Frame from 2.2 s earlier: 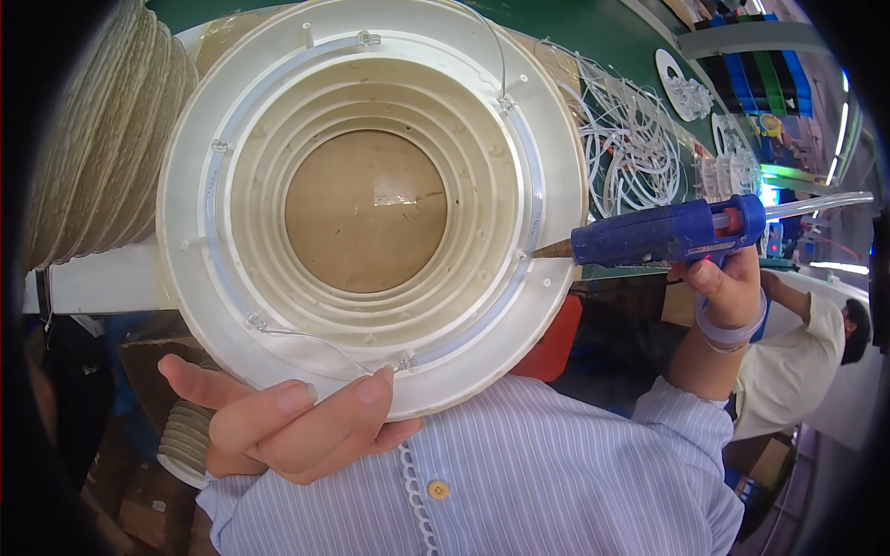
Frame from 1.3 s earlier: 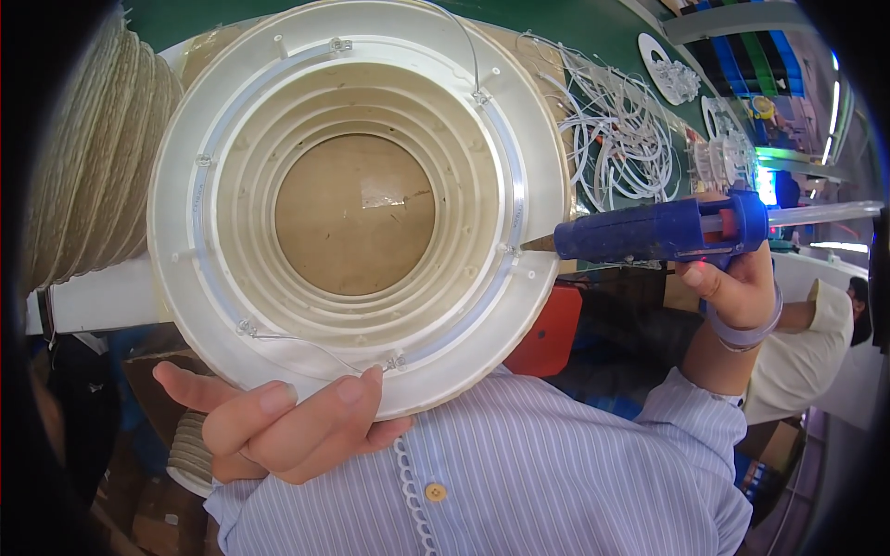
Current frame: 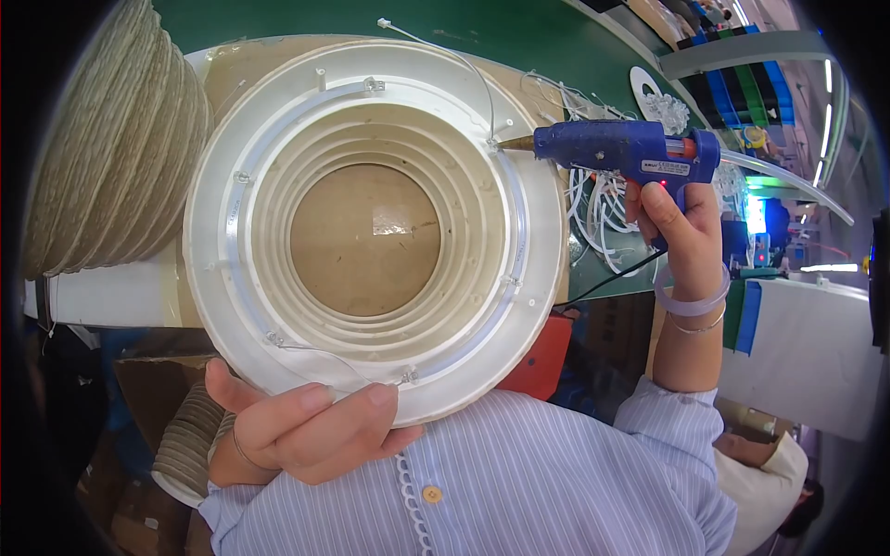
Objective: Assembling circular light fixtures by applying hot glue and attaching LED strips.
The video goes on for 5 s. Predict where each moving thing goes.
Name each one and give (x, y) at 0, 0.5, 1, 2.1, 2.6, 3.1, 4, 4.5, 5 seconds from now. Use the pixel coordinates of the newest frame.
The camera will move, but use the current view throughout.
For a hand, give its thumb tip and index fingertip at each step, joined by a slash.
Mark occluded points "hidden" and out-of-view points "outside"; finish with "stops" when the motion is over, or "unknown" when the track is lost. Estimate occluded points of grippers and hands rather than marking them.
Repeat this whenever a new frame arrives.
blue hot glue gun: (629, 153) (632, 152) (640, 160) (667, 156) (611, 181) (561, 156) (516, 168) (505, 166) (505, 166)
white ring fixture with LED strip: (373, 229) (370, 227) (377, 226) (377, 214) (378, 151) hidden hidden hidden hidden
white LED strip with wires: hidden hidden hidden hidden hidden hidden hidden (612, 158) (655, 164)
left hand: (407, 427)/(387, 410) (397, 421)/(374, 410) (406, 421)/(390, 404) (208, 244)/(206, 190) (102, 247)/(145, 208) unknown
right hand: (646, 185)/(633, 174) (648, 188)/(639, 170) (647, 194)/(648, 164) (654, 178)/(625, 167) (590, 195)/(583, 181) (552, 178)/(557, 160) (555, 192)/(557, 151) (617, 145)/(628, 144) (664, 162)/(667, 165)

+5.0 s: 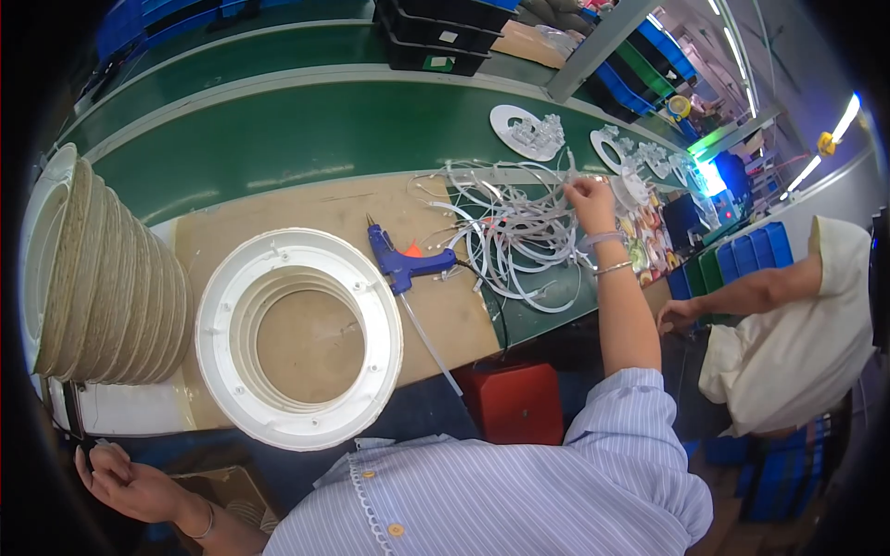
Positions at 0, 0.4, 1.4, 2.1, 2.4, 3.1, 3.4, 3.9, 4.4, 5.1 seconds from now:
white LED strip with wires: (559, 195) (566, 209) (582, 235) (647, 131) (663, 154) (636, 177) (656, 162) (671, 172) (625, 188) (628, 200)
left hand: (95, 467)/(81, 441) (97, 459)/(87, 431) (122, 449)/(119, 424) (128, 457)/(123, 431) (131, 450)/(127, 427) (184, 434)/(186, 415) (181, 439)/(185, 421) (181, 443)/(182, 422) (187, 445)/(183, 423) (195, 448)/(189, 424)
right hand: (565, 189)/(571, 189) (573, 198)/(581, 200) (586, 224)/(587, 225) (691, 156)/(682, 160) (703, 183)/(689, 186) (669, 182)/(664, 189) (694, 176)/(685, 180) (713, 186)/(699, 186) (645, 189)/(632, 194) (657, 197)/(644, 199)

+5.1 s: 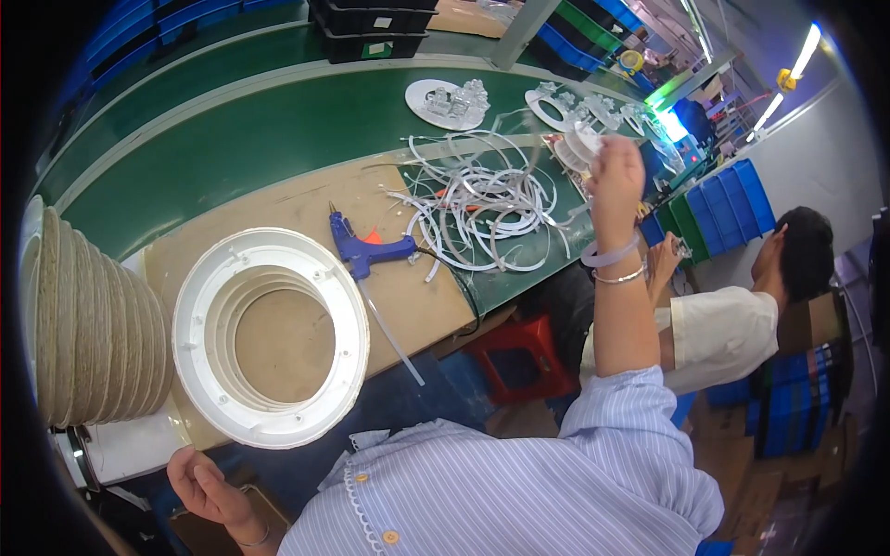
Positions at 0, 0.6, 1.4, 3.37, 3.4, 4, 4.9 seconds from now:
white LED strip with wires: (573, 146) (555, 163) (561, 126) (173, 82) (152, 113) (278, 283) (322, 347)
left hand: (194, 466)/(185, 444) (193, 470)/(182, 448) (216, 459)/(204, 433) (180, 329)/(218, 283) (206, 347)/(242, 301) (186, 404)/(185, 385) (250, 436)/(228, 421)
right hand: (603, 138)/(591, 142) (583, 154)/(569, 162) (564, 116)/(555, 128) (351, 76)/(292, 93) (359, 74)/(297, 89) (434, 169)/(413, 146) (441, 229)/(434, 209)

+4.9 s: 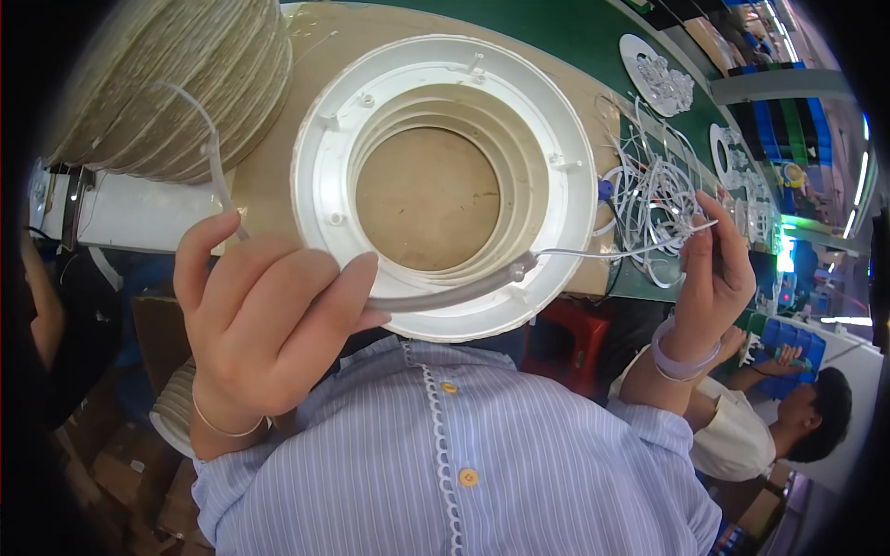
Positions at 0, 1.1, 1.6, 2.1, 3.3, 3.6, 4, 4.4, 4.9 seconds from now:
white LED strip with wires: (556, 253) (576, 282) (712, 139) (676, 146) (781, 215) (752, 243) (549, 322) (520, 327) (516, 319)
left hand: (371, 303)/(353, 268) (371, 345)/(386, 314) (668, 237)/(784, 192) (659, 130)/(710, 53) (590, 211)/(570, 204) (589, 230)/(599, 197) (440, 358)/(457, 343) (431, 365)/(427, 350) (419, 364)/(428, 347)
right hand: (695, 227)/(701, 206) (701, 242)/(720, 208) (709, 204)/(703, 137) (661, 137)/(656, 129) (804, 205)/(783, 188) (803, 223)/(792, 208) (612, 245)/(601, 245) (581, 249)/(574, 254) (570, 246)/(589, 234)

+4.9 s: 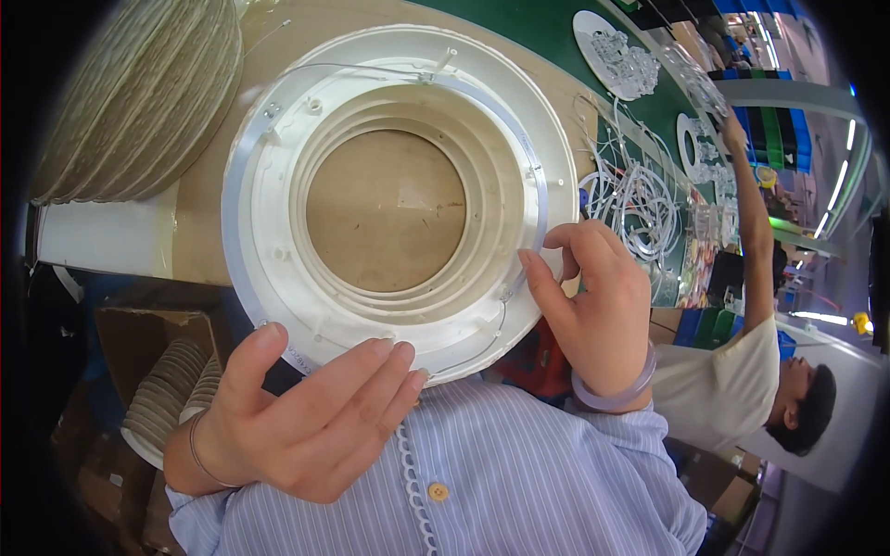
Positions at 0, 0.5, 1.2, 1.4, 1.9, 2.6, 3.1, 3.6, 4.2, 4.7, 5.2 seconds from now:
blue hot glue gun: (583, 197) (583, 197) (583, 197) (583, 197) (583, 197) (583, 197) (583, 197) (576, 216) (599, 165) (676, 284) (636, 321)
white LED strip with wires: (480, 347) (479, 347) (484, 342) (485, 340) (481, 344) (467, 344) (466, 344) (488, 329) (490, 318) stops
left hand: (377, 401)/(386, 382) (374, 384)/(388, 370) (385, 366)/(408, 343) (382, 363)/(406, 342) (376, 364)/(405, 341) (342, 380)/(388, 345) (361, 405)/(374, 360) (439, 405)/(456, 352) (429, 389)/(441, 347) (426, 372)/(446, 345) unknown
right hand: (538, 262)/(559, 249) (543, 248)/(558, 227) (522, 166)/(503, 118) (530, 176)/(517, 123) (543, 213)/(541, 151) (577, 254)/(589, 199) (625, 210)/(629, 169) (571, 211)/(570, 173) (596, 199)/(604, 153) (685, 321)/(655, 275) (652, 350)/(638, 309)

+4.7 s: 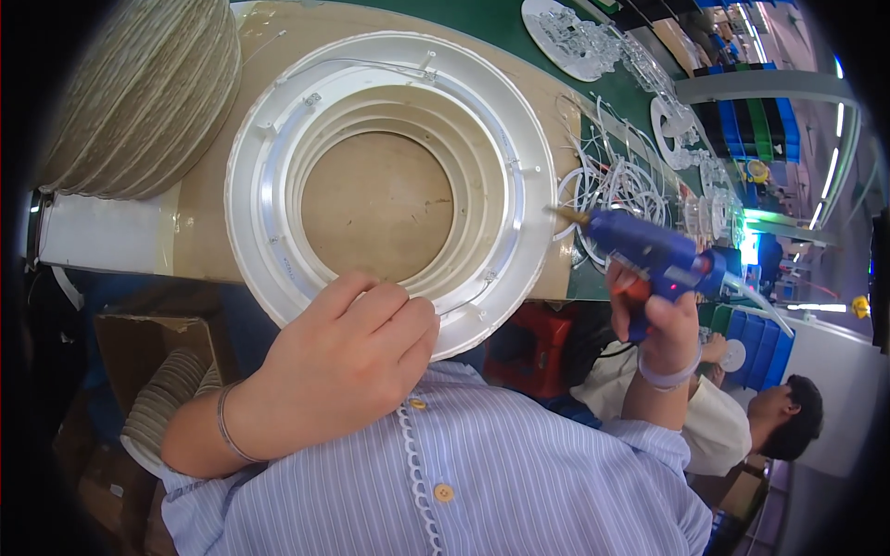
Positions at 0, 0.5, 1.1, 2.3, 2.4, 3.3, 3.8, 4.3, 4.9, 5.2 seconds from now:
blue hot glue gun: (651, 253) (617, 297) (621, 296) (641, 162) (632, 162) (635, 161) (643, 150) (572, 74) stops
white LED strip with wires: (466, 303) (468, 302) (470, 300) (473, 305) (475, 304) (473, 305) (472, 304) (457, 325) stops
right hand: (669, 296)/(635, 255) (636, 328)/(620, 291) (638, 322)/(629, 293) (664, 186)/(642, 189) (657, 180)/(638, 190) (646, 192)/(649, 164) (653, 188)/(648, 161) (597, 92)/(582, 115) (592, 94)/(576, 112) (590, 91)/(578, 108)

